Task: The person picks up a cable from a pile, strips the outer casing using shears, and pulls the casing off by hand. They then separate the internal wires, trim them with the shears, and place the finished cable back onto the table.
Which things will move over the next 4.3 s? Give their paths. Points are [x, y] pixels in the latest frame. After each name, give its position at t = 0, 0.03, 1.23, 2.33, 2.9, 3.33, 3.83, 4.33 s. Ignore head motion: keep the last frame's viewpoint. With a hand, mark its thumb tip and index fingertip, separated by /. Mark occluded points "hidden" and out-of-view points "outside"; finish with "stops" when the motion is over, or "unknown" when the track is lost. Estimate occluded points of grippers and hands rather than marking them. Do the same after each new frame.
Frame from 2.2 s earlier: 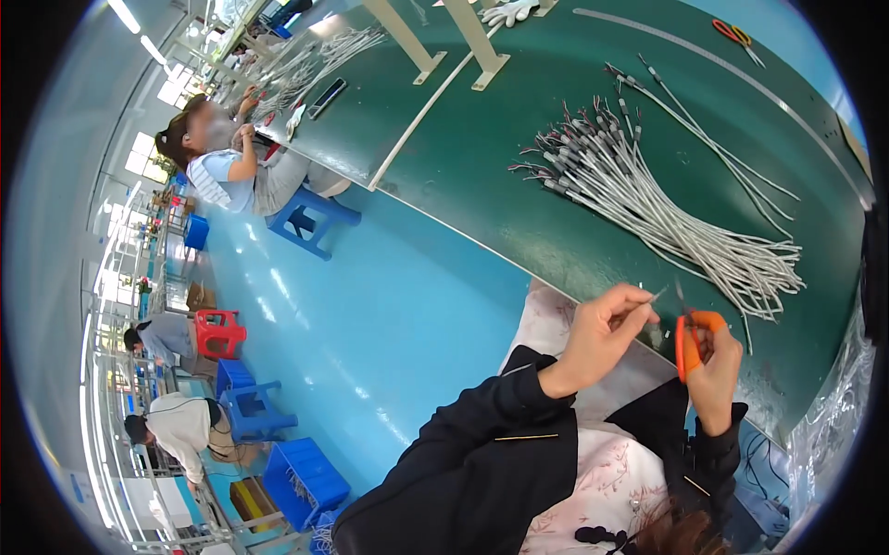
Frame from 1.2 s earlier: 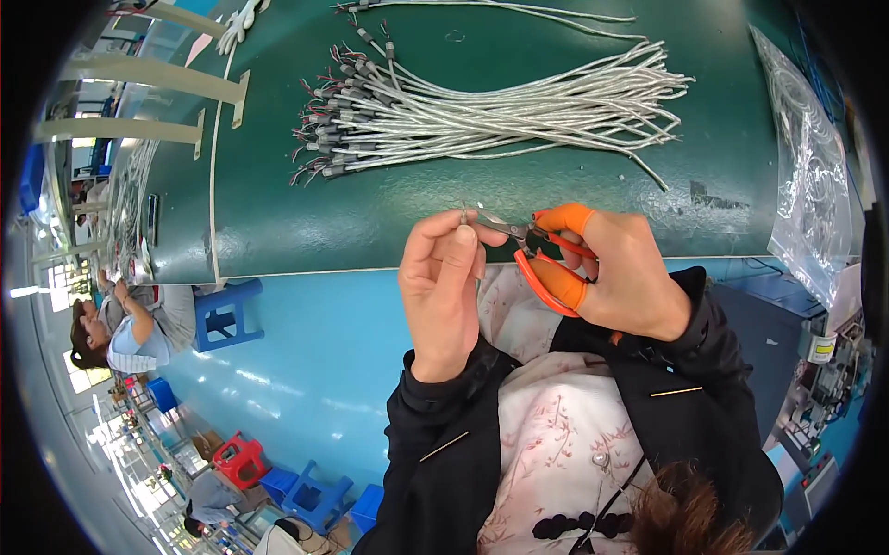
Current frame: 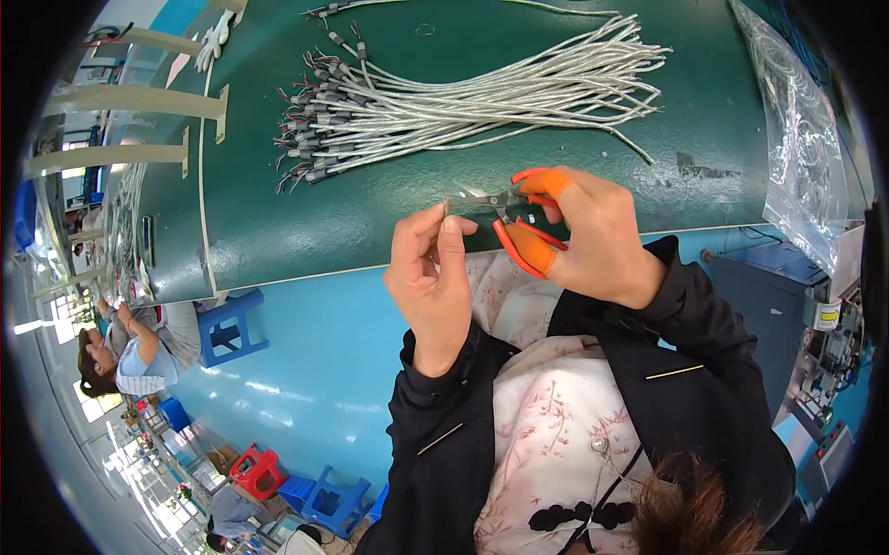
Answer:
orange-handled shears: [511, 214] [511, 211] [528, 229] [521, 222] [487, 208] [472, 209] stops
silver braided cable: [447, 212] [447, 213] [464, 226] [456, 218] [399, 206] [397, 202] [402, 203] [406, 203]
left hand: [453, 224]/[447, 207] [454, 224]/[447, 207] [461, 238]/[462, 224] [447, 235]/[450, 219] [407, 225]/[403, 203] [404, 219]/[394, 199] [409, 222]/[402, 200] [413, 219]/[406, 197]
right hand: [520, 220]/[527, 192] [521, 219]/[529, 190] [534, 243]/[527, 233] [527, 215]/[518, 218] [497, 226]/[501, 186] [484, 223]/[481, 180] [485, 223]/[483, 184] [492, 223]/[488, 182]

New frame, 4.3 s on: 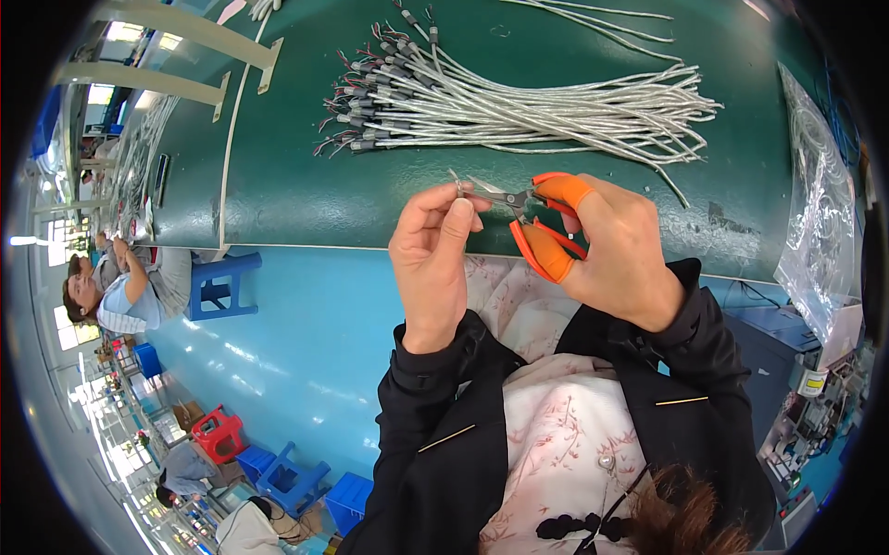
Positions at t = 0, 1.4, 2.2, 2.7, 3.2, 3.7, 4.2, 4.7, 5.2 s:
orange-handled shears: [528, 211] [539, 216] [553, 213] [541, 242] [542, 244] [547, 229] [552, 243] [559, 252] [588, 246]
silver braided cable: [461, 191] [474, 206] [474, 197] [464, 204] [474, 210] [485, 208] [494, 224] [506, 238] [530, 259]
left hand: [465, 209]/[462, 186] [475, 223]/[474, 200] [477, 212]/[478, 196] [468, 216]/[469, 197] [475, 224]/[473, 203] [482, 220]/[481, 202] [491, 229]/[495, 215] [498, 241]/[505, 230] [523, 266]/[531, 253]
right hand: [541, 230]/[549, 190] [554, 241]/[568, 200] [564, 233]/[574, 193] [557, 254]/[559, 234] [552, 262]/[558, 253] [560, 249]/[569, 214] [564, 262]/[577, 229] [573, 270]/[585, 239] [583, 255]/[588, 230]

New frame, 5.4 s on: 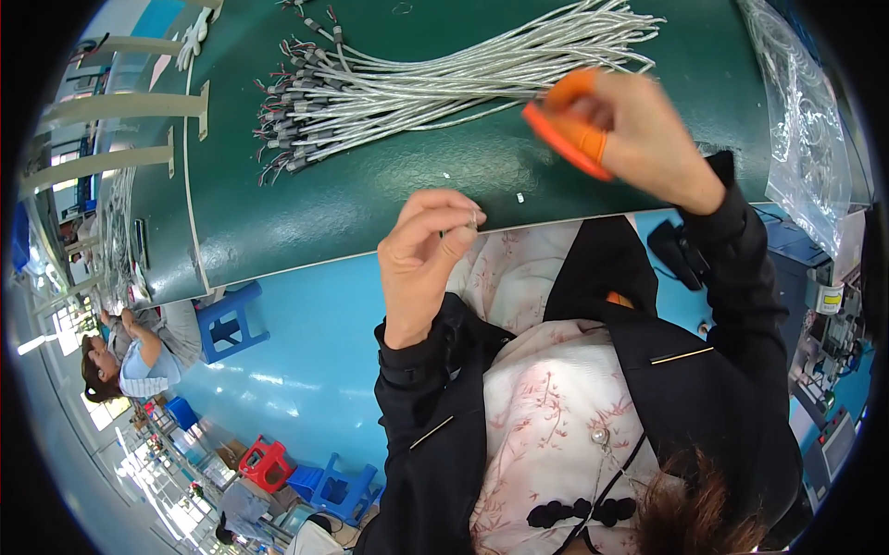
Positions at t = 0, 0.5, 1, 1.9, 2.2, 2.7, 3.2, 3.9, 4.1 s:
orange-handled shears: [563, 132] [663, 55] stops
silver braided cable: [472, 223] [458, 215] [451, 200] [462, 212] [480, 217] [454, 211] [442, 208] [437, 218] [438, 218]
left hand: [476, 237]/[478, 220] [449, 205]/[444, 184] [455, 219]/[448, 190] [442, 216]/[437, 208] [442, 239]/[428, 223] [445, 224]/[436, 200] [433, 217]/[425, 210] [432, 237]/[420, 224] [424, 230]/[421, 224]
right hand: [556, 123]/[563, 104] [593, 140]/[582, 115] [473, 228]/[456, 207] [477, 226]/[462, 225] [484, 202]/[470, 198] [471, 224]/[459, 212] [460, 219]/[447, 210] [455, 231]/[443, 219] [458, 231]/[447, 223]

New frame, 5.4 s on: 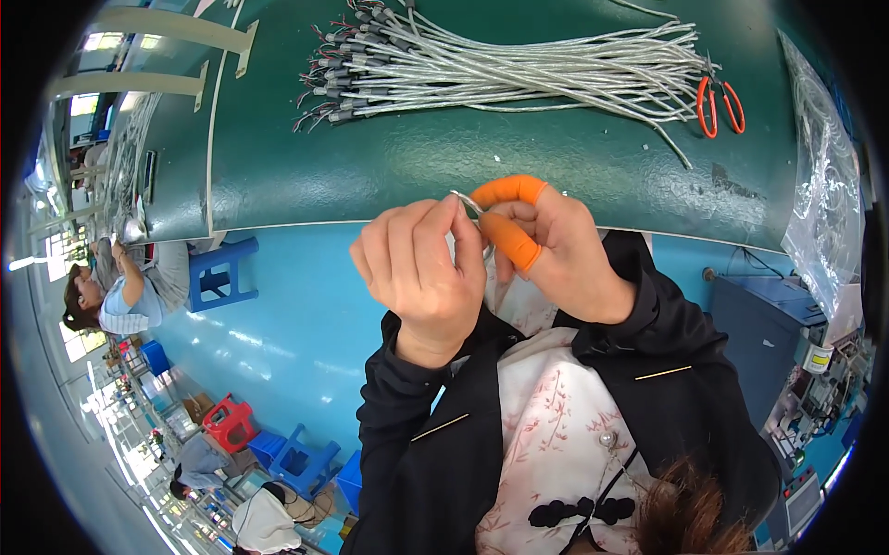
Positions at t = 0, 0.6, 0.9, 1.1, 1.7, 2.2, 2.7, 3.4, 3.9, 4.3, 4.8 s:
silver braided cable: [472, 207] [449, 260] [459, 316] [459, 285] [476, 219] hidden hidden [453, 240] [460, 224] [461, 231] [469, 242]
left hand: [451, 211]/[451, 202] [420, 278]/[420, 269] [440, 320]/[437, 313] [446, 288]/[447, 283] [469, 237]/[461, 213] [480, 231]/[467, 227] [468, 244]/[447, 230] [448, 267]/[448, 259] [468, 249]/[451, 226] [451, 246]/[444, 230] [446, 260]/[439, 259]
right hand: [487, 228]/[481, 215] [472, 260]/[463, 249] [486, 315]/[477, 302] [477, 297]/[472, 279] [496, 230]/[490, 234] [507, 227]/[502, 217] [481, 217]/[472, 202] [468, 255]/[452, 260] [488, 236]/[471, 241] [477, 243]/[465, 231] [476, 245]/[473, 228]

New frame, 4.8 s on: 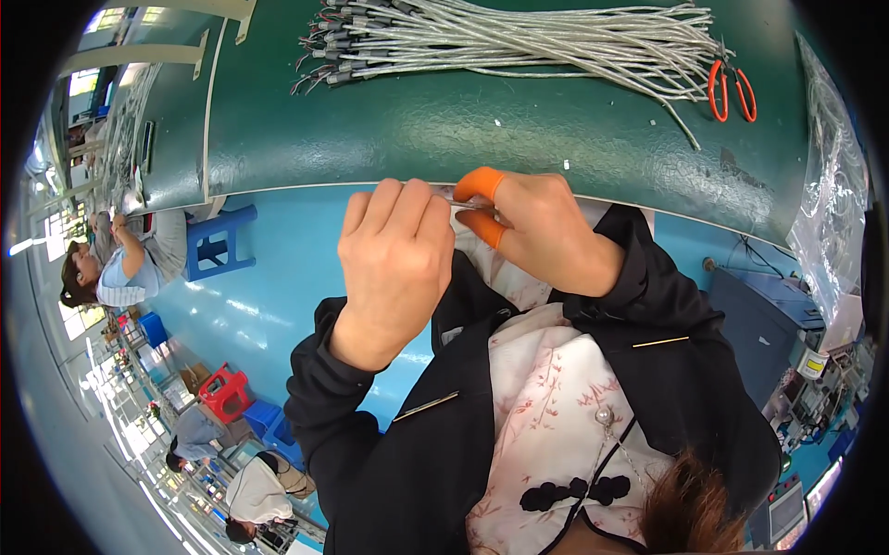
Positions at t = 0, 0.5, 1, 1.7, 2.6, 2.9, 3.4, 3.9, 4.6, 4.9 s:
silver braided cable: [464, 205] [469, 218] [476, 163] [486, 162] [477, 167] [466, 170] [482, 250] [522, 118] [527, 132] [509, 116]
left hand: [439, 224]/[432, 221] [463, 225]/[465, 217] [459, 173]/[461, 163] [472, 182]/[459, 162] [456, 169]/[456, 165] [447, 181]/[450, 174] [466, 259]/[457, 249] [482, 192]/[479, 175] [513, 154]/[518, 129] [499, 139]/[505, 125]
right hand: [471, 210]/[469, 192] [490, 228]/[477, 228] [496, 171]/[478, 176] [505, 172]/[501, 161] [491, 184]/[489, 163] [487, 180]/[486, 164] [497, 255]/[505, 258] [545, 126]/[518, 145] [537, 140]/[509, 151] [525, 149]/[503, 147]

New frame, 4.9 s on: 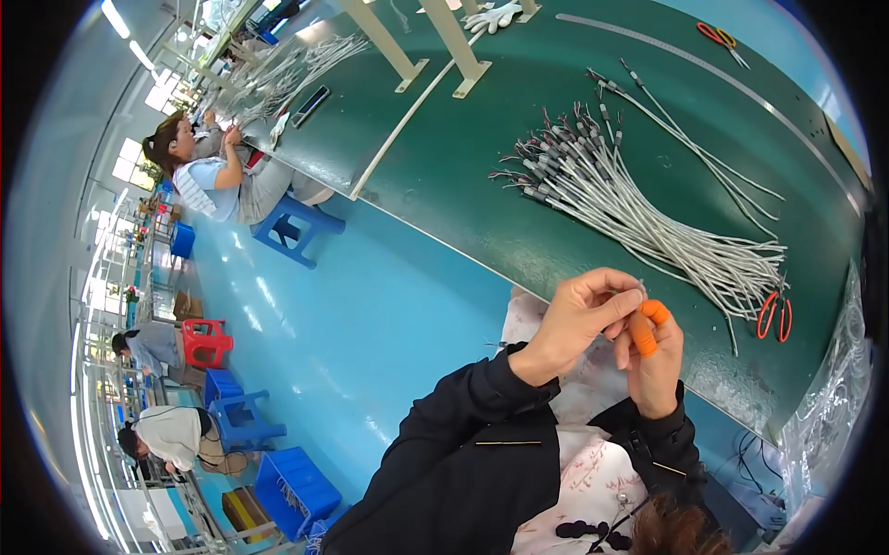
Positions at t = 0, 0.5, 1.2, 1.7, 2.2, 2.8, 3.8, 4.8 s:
orange-handled shears: [776, 308] [776, 308] [776, 308] [776, 308] [766, 308] [805, 348] [721, 325] [703, 348]
silver braided cable: [642, 290] [627, 269] [653, 288] [638, 278] [657, 287] [668, 289] [681, 318] [657, 313]
left hand: [632, 302]/[638, 295] [620, 274]/[621, 265] [644, 291]/[646, 282] [635, 284]/[638, 277] [650, 295]/[652, 284] [660, 302]/[662, 285] [666, 322]/[673, 311] [664, 317]/[660, 311]
right hand: [639, 315]/[626, 307] [683, 294]/[675, 282] [659, 303]/[669, 296] [691, 315]/[711, 300] [772, 318]/[786, 306] [802, 350]/[799, 330] [691, 320]/[714, 299] [678, 328]/[701, 313]

